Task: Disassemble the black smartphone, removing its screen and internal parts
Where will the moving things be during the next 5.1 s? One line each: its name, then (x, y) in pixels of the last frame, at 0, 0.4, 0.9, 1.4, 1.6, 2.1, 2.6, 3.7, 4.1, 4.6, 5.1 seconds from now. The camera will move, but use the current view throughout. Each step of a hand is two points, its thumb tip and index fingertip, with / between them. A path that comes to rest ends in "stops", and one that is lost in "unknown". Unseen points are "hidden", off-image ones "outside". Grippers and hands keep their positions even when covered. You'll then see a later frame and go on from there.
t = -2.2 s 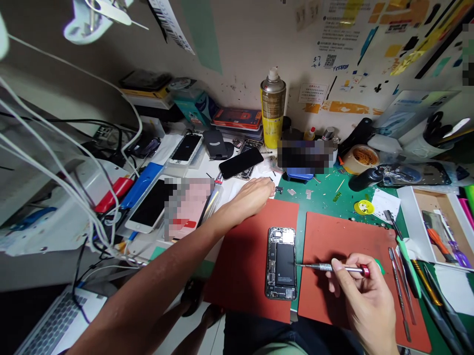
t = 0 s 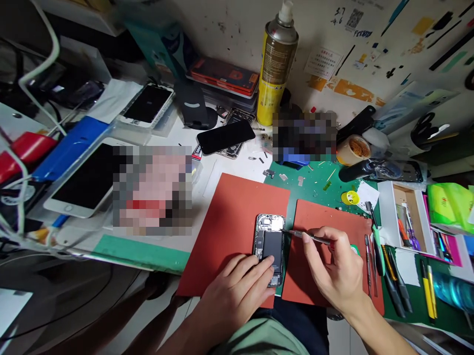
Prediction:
silver screwdriver with red cap: (310, 237) (306, 236) (295, 230) (292, 230) (293, 230) (292, 230) (297, 230) (316, 230) (309, 240) (326, 257) (327, 259)
left hand: (273, 285)/(275, 272) (272, 285)/(274, 271) (272, 285)/(274, 271) (271, 285)/(273, 271) (271, 284)/(274, 271) (271, 284)/(275, 271) (272, 284)/(274, 270) (266, 273)/(271, 263) (271, 241)/(276, 241) (245, 198)/(250, 202) (247, 192)/(251, 195)
right hand: (309, 239)/(312, 237) (306, 238)/(307, 237) (299, 235)/(297, 245) (295, 236)/(294, 242) (296, 236)/(295, 241) (296, 236)/(295, 241) (298, 235)/(295, 238) (311, 229)/(319, 230) (313, 232)/(320, 234) (324, 250)/(333, 251) (325, 254)/(334, 257)

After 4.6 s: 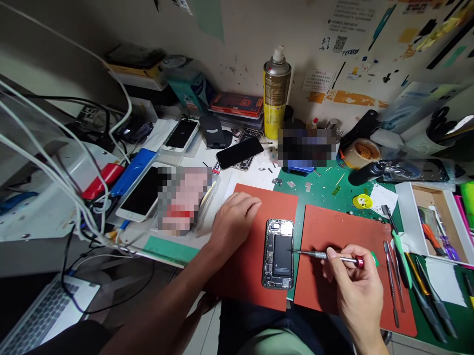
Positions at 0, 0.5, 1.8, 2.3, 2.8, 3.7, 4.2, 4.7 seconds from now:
opened black smartphone: (278, 253) (278, 253) (278, 253) (278, 253) (279, 255) (280, 284) (285, 296) (287, 296)
small metal cover plate: (287, 228) (287, 228) (287, 228) (287, 228) (287, 228) (288, 251) (295, 257) (296, 257)
left hand: (256, 204)/(261, 208) (258, 199)/(262, 202) (256, 204)/(264, 202) (250, 237)/(248, 232) (264, 272)/(258, 247) (269, 248)/(294, 248) (278, 253)/(295, 253) (281, 259)/(292, 255)
right hand: (331, 252)/(342, 255) (333, 257)/(344, 261) (331, 260)/(344, 263) (333, 267)/(335, 264) (301, 268)/(298, 256) (310, 293)/(302, 290) (310, 281)/(302, 272) (309, 277)/(305, 269)

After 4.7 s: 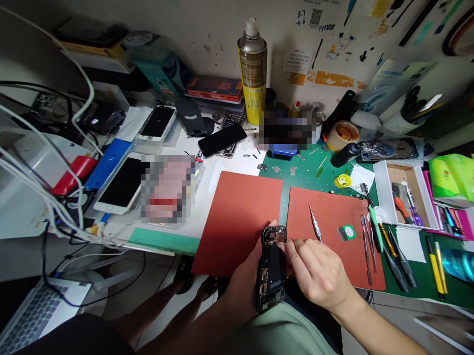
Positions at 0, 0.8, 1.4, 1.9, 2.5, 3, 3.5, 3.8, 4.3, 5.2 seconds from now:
opened black smartphone: (272, 268) (269, 265) (272, 263) (274, 262) (274, 263) (276, 264) (274, 264) (254, 260) (250, 256) (256, 262)
small metal cover plate: (281, 235) (277, 235) (277, 237) (278, 238) (281, 239) (281, 238) (283, 237) (278, 209) (261, 183) (262, 184)
left hand: (264, 237)/(276, 234) (262, 234)/(275, 227) (271, 243)/(276, 238) (272, 245)/(276, 239) (276, 244)/(276, 241) (276, 243)/(276, 241) (269, 237)/(277, 239) (243, 232)/(265, 235) (235, 231)/(261, 232) (238, 230)/(266, 226)

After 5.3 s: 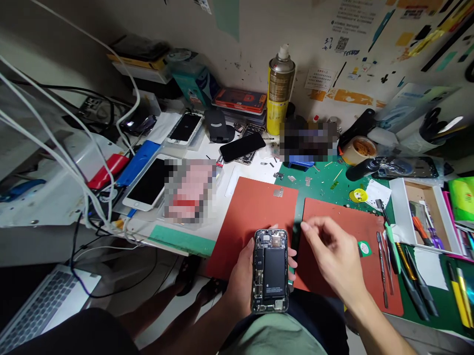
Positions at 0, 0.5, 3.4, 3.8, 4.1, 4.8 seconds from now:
opened black smartphone: (270, 270) (282, 278) (282, 272) stops
left hand: (256, 235)/(280, 228) (277, 238)/(293, 235) (283, 246)/(285, 231) (281, 244)/(284, 228) (281, 244)/(285, 229) (280, 242)/(291, 233)
right hand: (304, 226)/(308, 239) (314, 273)/(306, 269) (310, 257)/(300, 254) (311, 261)/(303, 261) (312, 261)/(305, 260) (304, 259)/(295, 255)

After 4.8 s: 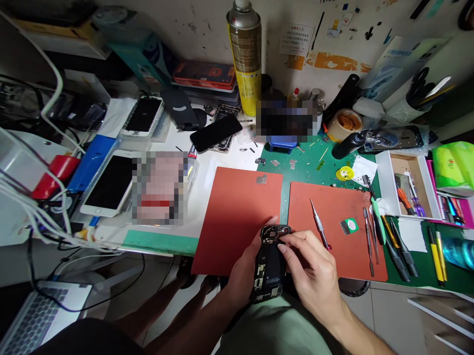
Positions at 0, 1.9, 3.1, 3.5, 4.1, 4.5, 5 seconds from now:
black tweezers: (403, 251) (403, 251) (378, 257) (317, 230) (322, 233) (321, 234) (319, 238)
right hand: (288, 247)/(279, 244) (417, 250)/(408, 255) (374, 253)/(359, 248) (316, 228)/(311, 232) (313, 234)/(309, 237) (313, 236)/(306, 238) (310, 240)/(303, 241)

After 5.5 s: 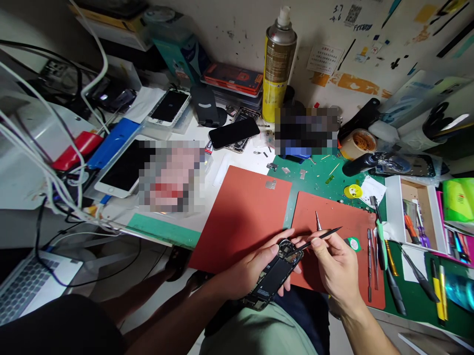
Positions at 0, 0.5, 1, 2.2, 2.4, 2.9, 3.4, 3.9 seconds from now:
opened black smartphone: (273, 274) (273, 274) (274, 274) (273, 274) (272, 272) (265, 263) (268, 265) (269, 265)
black tweezers: (318, 239) (314, 234) (310, 234) (322, 244) (337, 246) (309, 240) (343, 266) (330, 253)
left hand: (279, 241)/(293, 232) (279, 242)/(292, 231) (282, 241)/(294, 231) (280, 242)/(291, 232) (276, 237)/(287, 227) (260, 226)/(273, 216) (266, 228)/(282, 220) (271, 231)/(281, 223)
right hand: (310, 239)/(306, 241) (310, 233)/(303, 239) (307, 228)/(301, 238) (313, 245)/(306, 247) (341, 242)/(332, 245) (307, 245)/(306, 256) (320, 255)/(316, 253) (310, 247)/(306, 243)

